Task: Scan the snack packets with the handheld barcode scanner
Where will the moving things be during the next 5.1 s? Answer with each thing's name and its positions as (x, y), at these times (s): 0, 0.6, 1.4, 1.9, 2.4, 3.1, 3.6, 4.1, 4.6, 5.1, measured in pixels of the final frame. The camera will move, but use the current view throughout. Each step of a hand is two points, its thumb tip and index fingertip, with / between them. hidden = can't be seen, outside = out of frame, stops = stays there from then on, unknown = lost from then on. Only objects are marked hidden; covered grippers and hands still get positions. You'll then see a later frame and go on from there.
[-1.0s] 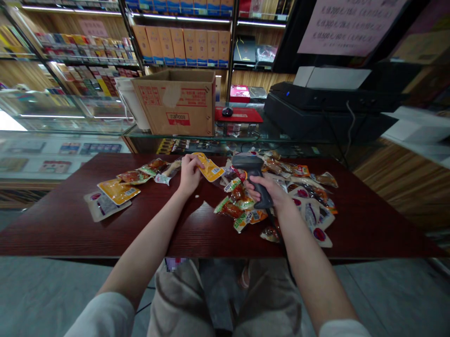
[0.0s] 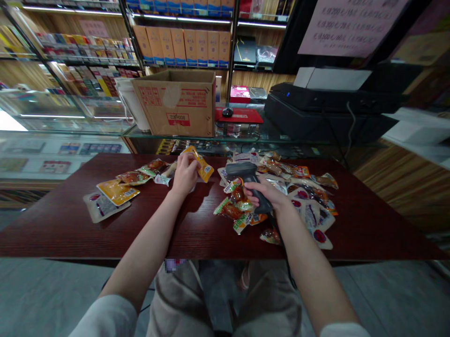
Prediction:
handheld barcode scanner: (251, 183) (254, 179) (263, 175) (263, 175) (262, 176) (257, 178) stops
yellow and silver snack packet: (199, 164) (168, 166) (151, 171) stops
gray and purple snack packet: (228, 174) (228, 174) (228, 174) (234, 171) (211, 165) (212, 166) (200, 160) (201, 164) (202, 156) (206, 158)
left hand: (195, 166)/(198, 169) (186, 167)/(182, 162) (218, 179)/(219, 166) (222, 176)/(223, 169) (204, 167)/(198, 155) (209, 169)/(204, 155) (185, 154)/(210, 159) (193, 157)/(213, 158) (197, 156)/(204, 155) (208, 167)/(203, 157)
right hand: (244, 185)/(243, 184) (247, 182)/(248, 182) (257, 175)/(251, 174) (256, 175)/(251, 175) (255, 177)/(251, 176) (250, 179)/(251, 180) (250, 180)/(249, 179) (247, 182)/(247, 182) stops

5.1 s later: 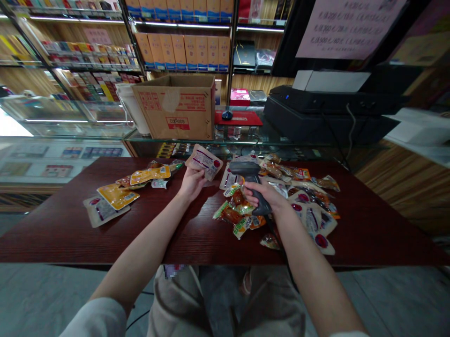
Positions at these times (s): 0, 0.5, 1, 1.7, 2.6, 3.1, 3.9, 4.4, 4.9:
handheld barcode scanner: (253, 182) (253, 182) (259, 178) (267, 175) (268, 184) (253, 184) (254, 182) (262, 177) (283, 182)
gray and purple snack packet: (205, 162) (204, 162) (183, 161) (173, 166) (180, 168) stops
gray and purple snack packet: (229, 178) (229, 178) (229, 178) (229, 178) (242, 178) (203, 179) (196, 175) (191, 180) (181, 180)
left hand: (207, 170)/(203, 161) (206, 170)/(202, 161) (181, 168)/(185, 161) (193, 172)/(182, 164) (230, 184)/(223, 178) (198, 177)/(194, 170) (196, 175)/(194, 164) (190, 178)/(190, 167) (198, 181)/(200, 175)
right hand: (243, 184)/(244, 185) (242, 186)/(246, 187) (251, 178)/(248, 178) (260, 170)/(259, 174) (261, 170)/(257, 172) (244, 183)/(244, 184) (244, 183)/(244, 184) (254, 176)/(252, 175) (272, 172)/(272, 172)

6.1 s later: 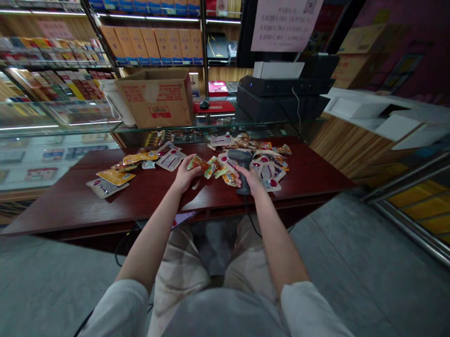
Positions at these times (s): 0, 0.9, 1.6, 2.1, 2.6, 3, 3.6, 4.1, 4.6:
handheld barcode scanner: (243, 168) (231, 161) (230, 162) (229, 163) (232, 161) (236, 159) (237, 158) (238, 158) (233, 160)
green-edged meat snack packet: (198, 164) (187, 159) (193, 160) (198, 163) (188, 157) (170, 163) (157, 167) stops
green-edged meat snack packet: (214, 168) (214, 168) (214, 168) (214, 168) (214, 168) (214, 168) (214, 168) (209, 160) (192, 148)
left hand: (201, 168)/(195, 157) (186, 158)/(193, 157) (187, 153)/(196, 156) (192, 158)/(200, 158) (192, 157)/(190, 150) (178, 164)/(167, 158) (182, 161)/(177, 152) (208, 166)/(203, 158) (191, 146)/(187, 146)
right hand: (235, 166)/(237, 168) (226, 159)/(227, 162) (224, 162)/(224, 164) (222, 164)/(224, 167) (226, 161)/(227, 163) (231, 158)/(231, 160) (232, 157)/(232, 160) (234, 156)/(233, 159) (229, 159)/(229, 161)

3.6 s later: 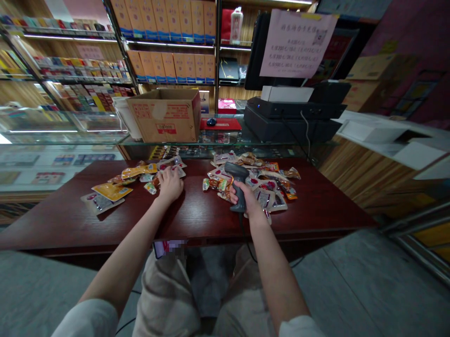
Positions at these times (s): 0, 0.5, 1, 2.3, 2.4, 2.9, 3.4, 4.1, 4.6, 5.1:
handheld barcode scanner: (239, 183) (241, 182) (235, 185) (230, 190) (229, 191) (229, 192) (230, 189) (246, 179) (269, 185) (268, 186)
green-edged meat snack packet: (214, 184) (210, 182) (194, 170) (184, 177) (184, 176) (188, 177) (185, 176) (166, 179) (165, 187) (165, 187)
left hand: (182, 179)/(178, 169) (209, 186)/(205, 177) (192, 166)/(189, 165) (179, 163)/(188, 162) (178, 163)/(185, 161) (179, 164)/(182, 159) (174, 162)/(178, 160) (176, 172)/(181, 167) (223, 175)/(209, 173) (215, 176)/(211, 172)
right hand: (234, 182)/(234, 185) (236, 181)/(236, 183) (230, 184)/(231, 185) (224, 190)/(221, 190) (224, 191)/(220, 191) (222, 192)/(221, 193) (223, 190)/(223, 191) (241, 177)/(240, 180) (266, 183)/(262, 184) (265, 183)/(259, 183)

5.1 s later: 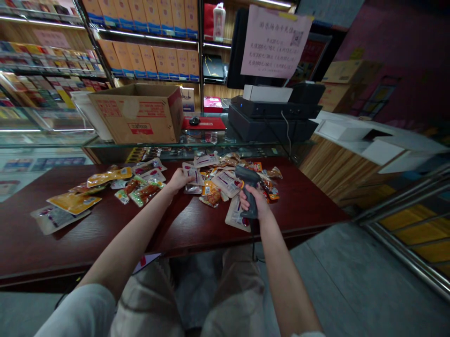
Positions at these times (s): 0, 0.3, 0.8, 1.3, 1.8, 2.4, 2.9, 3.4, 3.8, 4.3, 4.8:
handheld barcode scanner: (250, 188) (236, 182) (209, 176) (207, 184) (210, 181) (220, 176) (226, 174) (225, 174) (219, 178) (218, 178) (214, 180)
gray and purple snack packet: (193, 175) (173, 176) (160, 174) (162, 177) (155, 172) (129, 177) stops
yellow and silver snack packet: (197, 187) (197, 187) (197, 187) (197, 187) (197, 187) (197, 187) (195, 186) (180, 174) (170, 169) (170, 169) (178, 169)
left hand: (197, 179)/(192, 175) (177, 181)/(174, 170) (168, 179)/(168, 166) (168, 182)/(167, 175) (160, 179)/(159, 170) (154, 180)/(154, 177) (192, 185)/(183, 182) (181, 181)/(174, 172) (162, 171)/(167, 166) (157, 168)/(172, 167) (178, 183)/(168, 163)
right hand: (246, 186)/(241, 186) (232, 180)/(231, 181) (203, 175)/(204, 176) (199, 183)/(202, 185) (203, 182)/(206, 183) (214, 174)/(212, 176) (222, 171)/(220, 173) (219, 172)/(218, 174) (213, 176)/(215, 179) (213, 177)/(213, 178) (209, 179)/(209, 181)

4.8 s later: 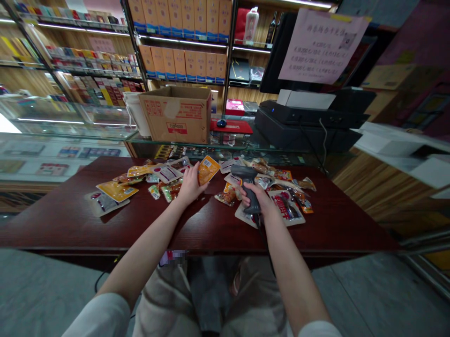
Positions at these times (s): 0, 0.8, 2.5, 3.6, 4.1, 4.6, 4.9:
handheld barcode scanner: (248, 184) (247, 185) (263, 179) (246, 187) (247, 185) (249, 185) (261, 180)
yellow and silver snack packet: (207, 169) (209, 172) (171, 172) (171, 172) (171, 172) (171, 172) hidden
gray and purple snack packet: (230, 166) (230, 166) (232, 164) (200, 173) (189, 167) (180, 165) (161, 168)
left hand: (207, 183)/(200, 162) (205, 182)/(203, 165) (229, 169)/(221, 168) (200, 176)/(198, 169) (191, 175)/(188, 170) (190, 177)/(188, 169) (193, 175)/(190, 166)
right hand: (243, 183)/(241, 185) (241, 184)/(242, 187) (260, 174)/(256, 176) (239, 186)/(239, 189) (241, 184)/(240, 186) (244, 183)/(241, 184) (256, 177)/(254, 178)

